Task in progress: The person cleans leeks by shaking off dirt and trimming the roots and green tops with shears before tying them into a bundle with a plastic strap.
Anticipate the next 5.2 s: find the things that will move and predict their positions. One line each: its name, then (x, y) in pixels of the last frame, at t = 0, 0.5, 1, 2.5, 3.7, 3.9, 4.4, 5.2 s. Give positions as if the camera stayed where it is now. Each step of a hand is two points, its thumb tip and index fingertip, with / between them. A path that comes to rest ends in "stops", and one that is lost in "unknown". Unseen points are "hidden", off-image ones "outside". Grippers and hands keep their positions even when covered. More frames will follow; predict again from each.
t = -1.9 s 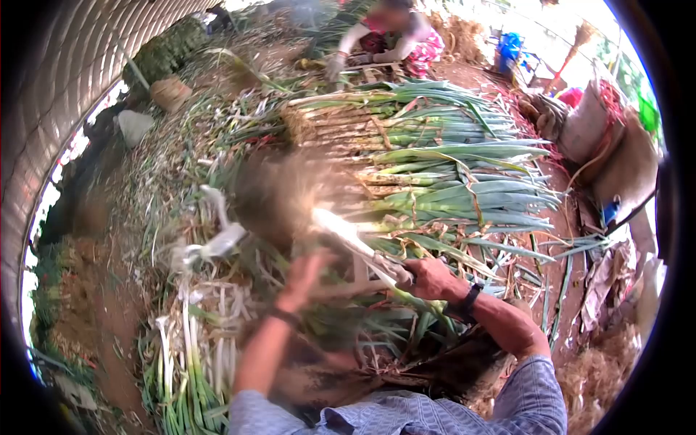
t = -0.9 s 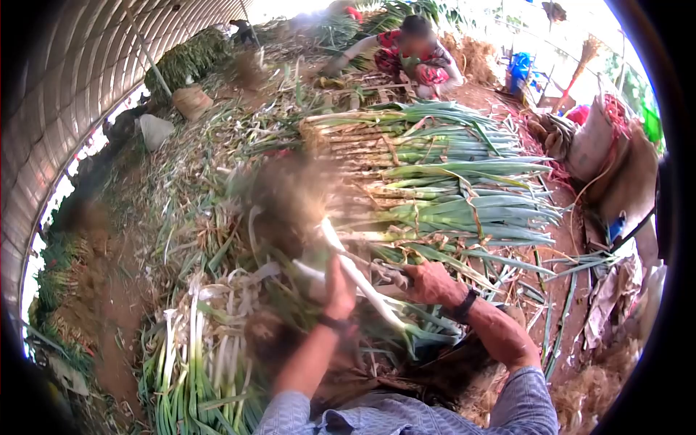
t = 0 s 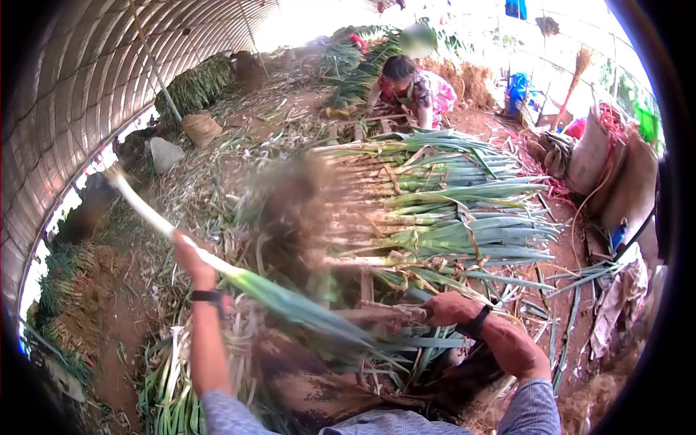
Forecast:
metal-tipped leek cleaning tool: (402, 313) (404, 304) (421, 303) (435, 290) (425, 302) (435, 302) (432, 300) (402, 281)
leek: (223, 266) (171, 315) (216, 358) stops
leek: (386, 262) (386, 262) (386, 262) (384, 295) (379, 292) (380, 293) (384, 286) (378, 282)
left hand: (173, 231)/(185, 236) (179, 288)/(172, 283) (413, 287)/(420, 294) (372, 294)/(382, 285) (360, 282)/(355, 283) (356, 280)/(353, 281) (345, 271)/(349, 268) (352, 275)/(356, 271)
right hand: (426, 321)/(424, 312) (419, 316)/(425, 309) (437, 311)/(438, 298) (447, 304)/(452, 298) (442, 311)/(444, 305) (453, 310)/(454, 304) (448, 308)/(447, 302) (411, 290)/(412, 283)

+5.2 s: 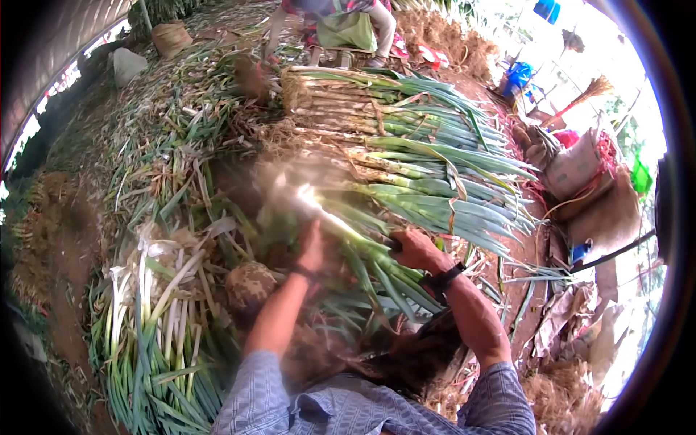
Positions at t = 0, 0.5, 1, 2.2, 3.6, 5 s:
metal-tipped leek cleaning tool: (381, 239) (385, 246) (368, 238) (349, 238) (356, 256) (399, 250)
leek: (348, 232) (347, 240) (347, 241) (342, 243) (339, 262) (191, 204)
left hand: (319, 219)/(323, 215) (306, 209)/(302, 212) (324, 215)/(321, 217) (323, 224)/(325, 226) (279, 219)/(313, 224) (140, 138)/(153, 148)
right hand: (391, 251)/(391, 244) (397, 259)/(398, 251) (381, 246)/(385, 242) (366, 247)/(365, 241) (368, 264)/(368, 256) (417, 270)/(415, 260)

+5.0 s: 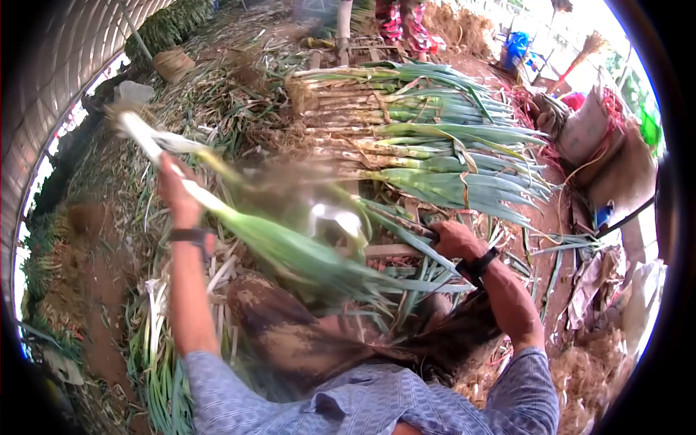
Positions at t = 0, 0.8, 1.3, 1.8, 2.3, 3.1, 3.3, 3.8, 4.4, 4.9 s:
metal-tipped leek cleaning tool: (415, 227) (400, 211) (413, 215) (430, 238) (403, 244) (402, 225) (415, 237) (429, 256) (418, 247) (397, 237)
leek: (217, 209) (199, 287) stops
thin leek: (368, 212) (368, 212) (355, 202) (359, 225) (346, 228) (359, 226) (381, 240) (385, 248) (381, 252) (384, 247)
left hand: (163, 153)/(177, 161) (262, 205)/(264, 208) (333, 182)/(329, 185) (345, 214)/(347, 217) (328, 218)/(321, 214) (344, 211)/(346, 211) (378, 234)/(384, 237) (373, 241)/(384, 244) (346, 225)/(344, 232) (340, 219)/(341, 220)
right hand: (435, 244)/(432, 235) (421, 225)/(421, 221) (430, 225)/(426, 220) (445, 246)/(442, 241) (420, 252)/(420, 246) (417, 238)/(418, 232) (432, 247)/(430, 241) (443, 260)/(433, 251) (438, 257)/(435, 250) (415, 245)/(416, 240)

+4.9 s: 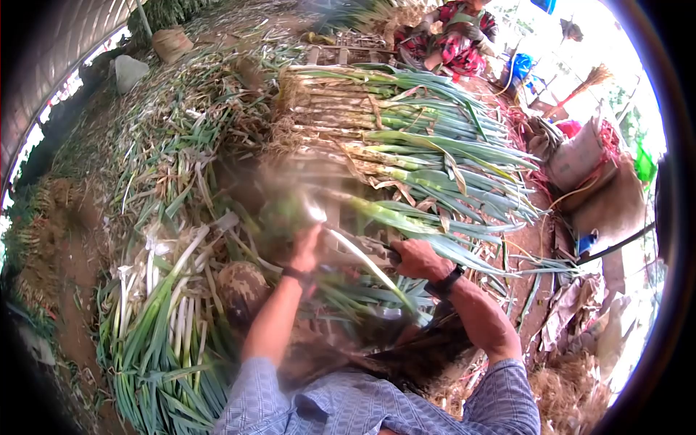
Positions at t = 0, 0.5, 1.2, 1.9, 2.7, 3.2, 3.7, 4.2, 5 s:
metal-tipped leek cleaning tool: (376, 249) (372, 239) (371, 241) (415, 235) (425, 242) (431, 232) (432, 232) (406, 242) (394, 237)
thin leek: (361, 256) (350, 249) (346, 252) (227, 213) (162, 291) stops
leek: (364, 206) (364, 206) (364, 206) (364, 206) (364, 206) (375, 205) (382, 206) (366, 245) (350, 235)
left hand: (319, 224)/(320, 225) (322, 230)/(326, 231) (314, 229)/(318, 229) (178, 157)/(199, 156) (192, 228)/(189, 226) (364, 209)/(367, 212) (353, 193)/(358, 193) (342, 231)/(360, 229) (323, 206)/(331, 202)
right hand: (394, 259)/(396, 254) (383, 251)/(382, 242) (386, 255)/(387, 249) (422, 250)/(424, 244) (434, 254)/(436, 247) (440, 250)/(444, 246) (442, 247)/(447, 246) (421, 255)/(422, 250) (414, 254)/(414, 249)

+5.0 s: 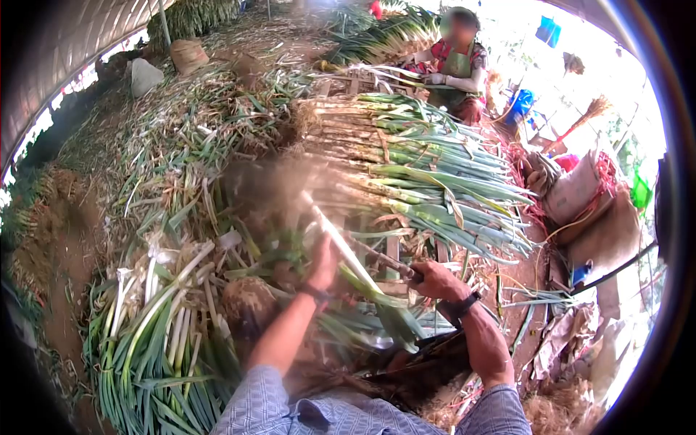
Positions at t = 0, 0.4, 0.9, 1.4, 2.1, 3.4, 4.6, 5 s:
metal-tipped leek cleaning tool: (394, 265) (388, 255) (371, 252) (361, 258) (363, 262) (386, 280) (428, 257) (431, 266)
leek: (352, 261) (350, 257) (338, 266) (334, 272) (335, 273) (105, 280) hidden hidden
bunch of unpeeled leeks: (397, 194) (397, 194) (397, 194) (397, 194) (397, 194) (397, 194) (401, 197) (395, 213)
left hand: (329, 232)/(336, 229) (326, 229)/(333, 227) (310, 228)/(328, 240) (310, 231)/(315, 253) (295, 229)/(313, 237) (113, 258)/(100, 243) (377, 220)/(381, 187) (359, 248)/(374, 222)
right hand: (412, 282)/(412, 277) (397, 269)/(397, 265) (382, 261)/(382, 258) (374, 268)/(374, 261) (377, 273)/(375, 264) (405, 297)/(410, 292) (437, 277)/(439, 274) (442, 287)/(441, 283)

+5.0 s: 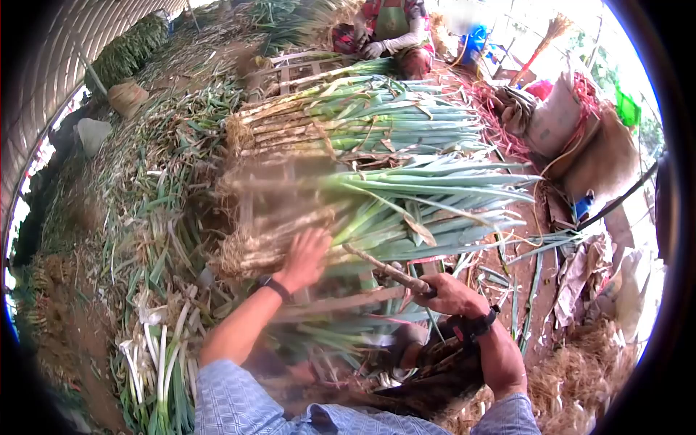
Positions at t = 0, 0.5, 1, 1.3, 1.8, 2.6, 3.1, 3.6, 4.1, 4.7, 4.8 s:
metal-tipped leek cleaning tool: (400, 276) (411, 284) (392, 286) (389, 282) (385, 298) (340, 281) (368, 299) (356, 296) (338, 283) (315, 290) (316, 283)
bunch of unpeeled leeks: (348, 217) (334, 224) (330, 220) stops
pair of leeks: hidden hidden (320, 253) (325, 248) (323, 281) (314, 279) (311, 280) (310, 280) (313, 283) (297, 287) (296, 287)
left hand: (321, 266)/(327, 235) (281, 246)/(300, 218) (303, 255)/(303, 260) (306, 250)/(310, 247) (314, 284)/(322, 280) (308, 288)/(313, 284) (293, 287)/(306, 285) (274, 275)/(275, 279) (280, 281)/(282, 278) (283, 288)/(290, 281) (279, 288)/(289, 281)
right hand: (418, 300)/(418, 292) (431, 305)/(426, 293) (409, 303)/(412, 296) (405, 299)/(407, 293) (408, 312)/(411, 305) (359, 300)/(359, 292) (384, 314)/(389, 303) (374, 310)/(379, 300) (355, 298)/(355, 291) (328, 301)/(330, 294) (326, 296)/(328, 288)

